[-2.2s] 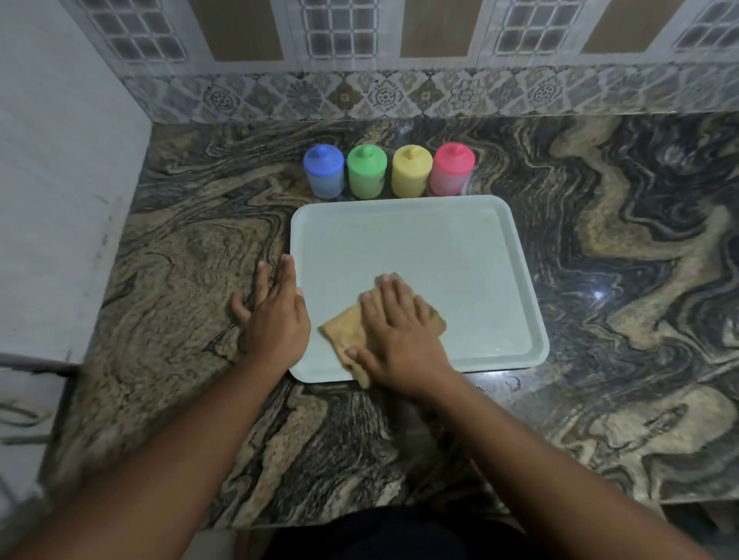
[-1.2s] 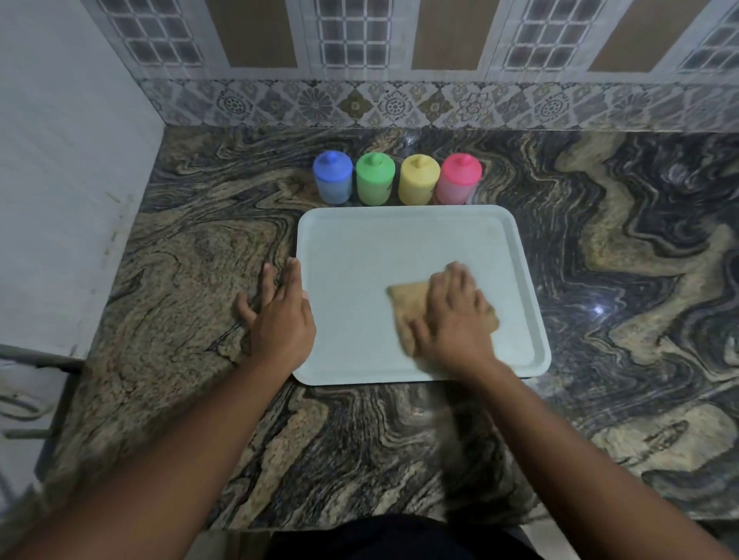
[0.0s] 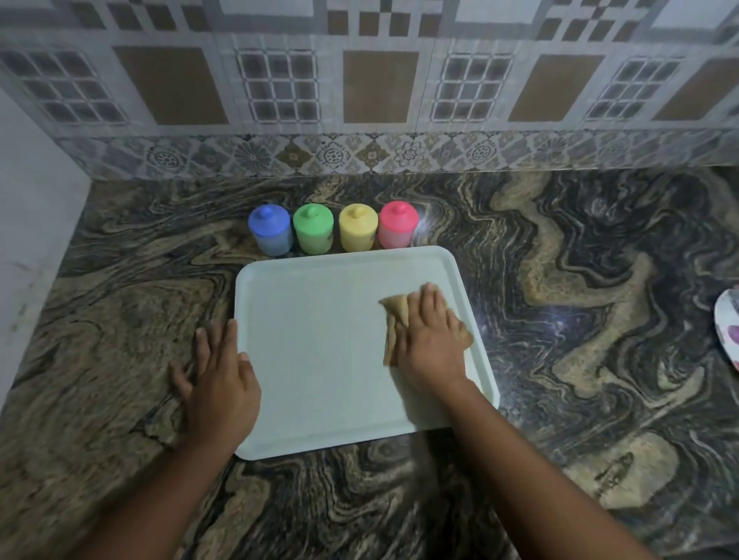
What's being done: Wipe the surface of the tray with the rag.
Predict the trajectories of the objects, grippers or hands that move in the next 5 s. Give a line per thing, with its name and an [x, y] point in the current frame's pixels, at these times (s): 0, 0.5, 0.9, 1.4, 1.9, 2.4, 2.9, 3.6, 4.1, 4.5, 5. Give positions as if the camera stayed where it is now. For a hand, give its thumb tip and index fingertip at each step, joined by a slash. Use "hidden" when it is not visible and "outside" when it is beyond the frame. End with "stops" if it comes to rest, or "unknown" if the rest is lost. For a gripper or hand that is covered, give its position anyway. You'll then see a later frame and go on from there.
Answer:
tan rag: [413, 326] [313, 377] [268, 319] [385, 340] [373, 378] [303, 403] [282, 366] [332, 390] [332, 337] [340, 338] [349, 336]
left hand: [239, 357]/[228, 321] [235, 356]/[226, 324] [233, 367]/[230, 328] [234, 363]/[224, 323] [232, 362]/[221, 324] [230, 359]/[220, 322] [232, 359]/[223, 322] [232, 360]/[220, 322] [235, 364]/[223, 327] [254, 324]/[257, 306] [322, 316]/[313, 297]
right hand: [404, 324]/[418, 294] [306, 381]/[304, 347] [245, 337]/[245, 296] [375, 344]/[371, 307] [364, 384]/[378, 331] [293, 427]/[300, 358] [258, 385]/[286, 318] [318, 408]/[334, 339] [308, 340]/[349, 288] [359, 299]/[371, 279] [360, 307]/[351, 289]

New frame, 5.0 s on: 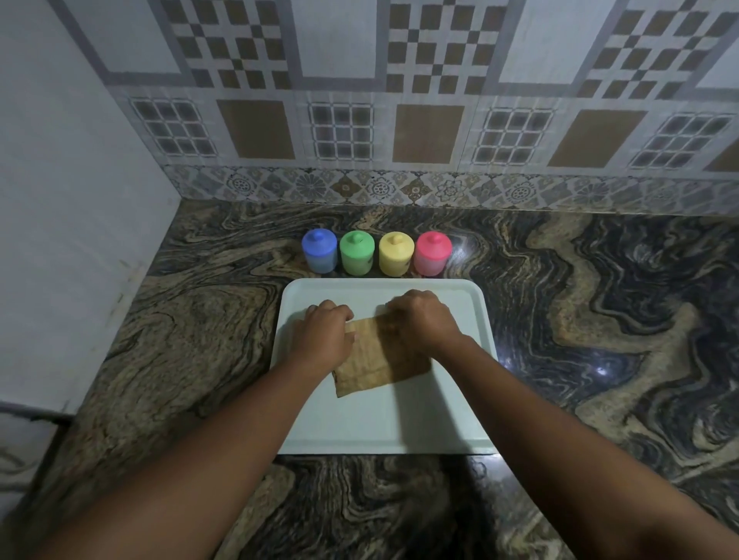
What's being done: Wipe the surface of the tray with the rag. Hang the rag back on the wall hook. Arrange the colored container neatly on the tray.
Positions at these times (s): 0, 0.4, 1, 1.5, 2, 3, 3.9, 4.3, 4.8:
tan rag: [379, 352] [379, 357] [249, 281] outside outside outside outside hidden hidden
green lidded container: [357, 252] [357, 252] hidden hidden hidden hidden hidden [345, 244] [341, 241]
left hand: [356, 331]/[351, 313] [360, 335]/[354, 331] [211, 285]/[198, 261] unknown
right hand: [392, 327]/[384, 310] [389, 321]/[386, 316] [296, 237]/[274, 216] outside unknown

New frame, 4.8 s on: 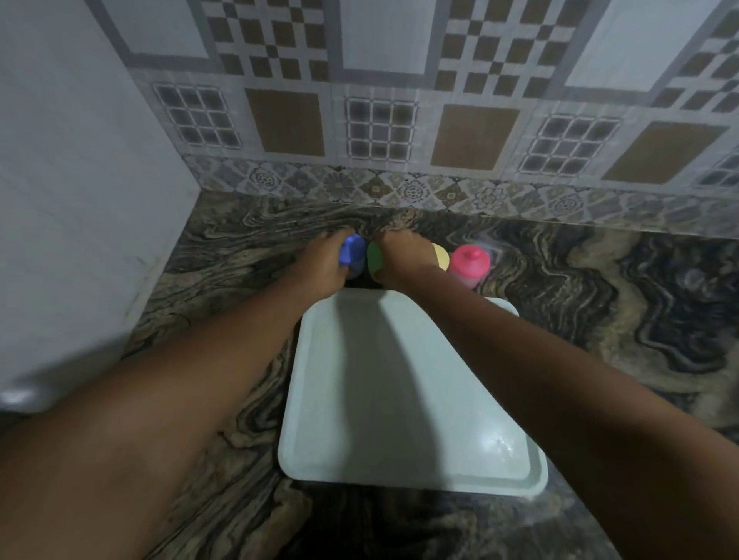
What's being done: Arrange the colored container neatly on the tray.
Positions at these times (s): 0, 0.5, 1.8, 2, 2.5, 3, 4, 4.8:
blue lidded container: [351, 254] [336, 293] [326, 297] stops
green lidded container: [378, 259] [387, 318] [389, 341] stops
yellow lidded container: [438, 257] [438, 257] [438, 257] [433, 266] [437, 261] [431, 293] [411, 309] [411, 309]
pink lidded container: [469, 266] [469, 266] [469, 266] [465, 269] [465, 265] [464, 295] [450, 312] [450, 312]
left hand: [344, 265]/[349, 233] [336, 315]/[333, 278] [404, 277]/[380, 235] [441, 285]/[427, 233] [447, 281]/[440, 243] [445, 311]/[432, 272] [350, 282]/[330, 250] [296, 378]/[296, 362]
right hand: [382, 269]/[382, 246] [380, 319]/[383, 277] [429, 305]/[450, 245] [458, 290]/[479, 238] [459, 277]/[463, 245] [451, 315]/[460, 271] [487, 344]/[520, 301] [538, 403]/[525, 378]

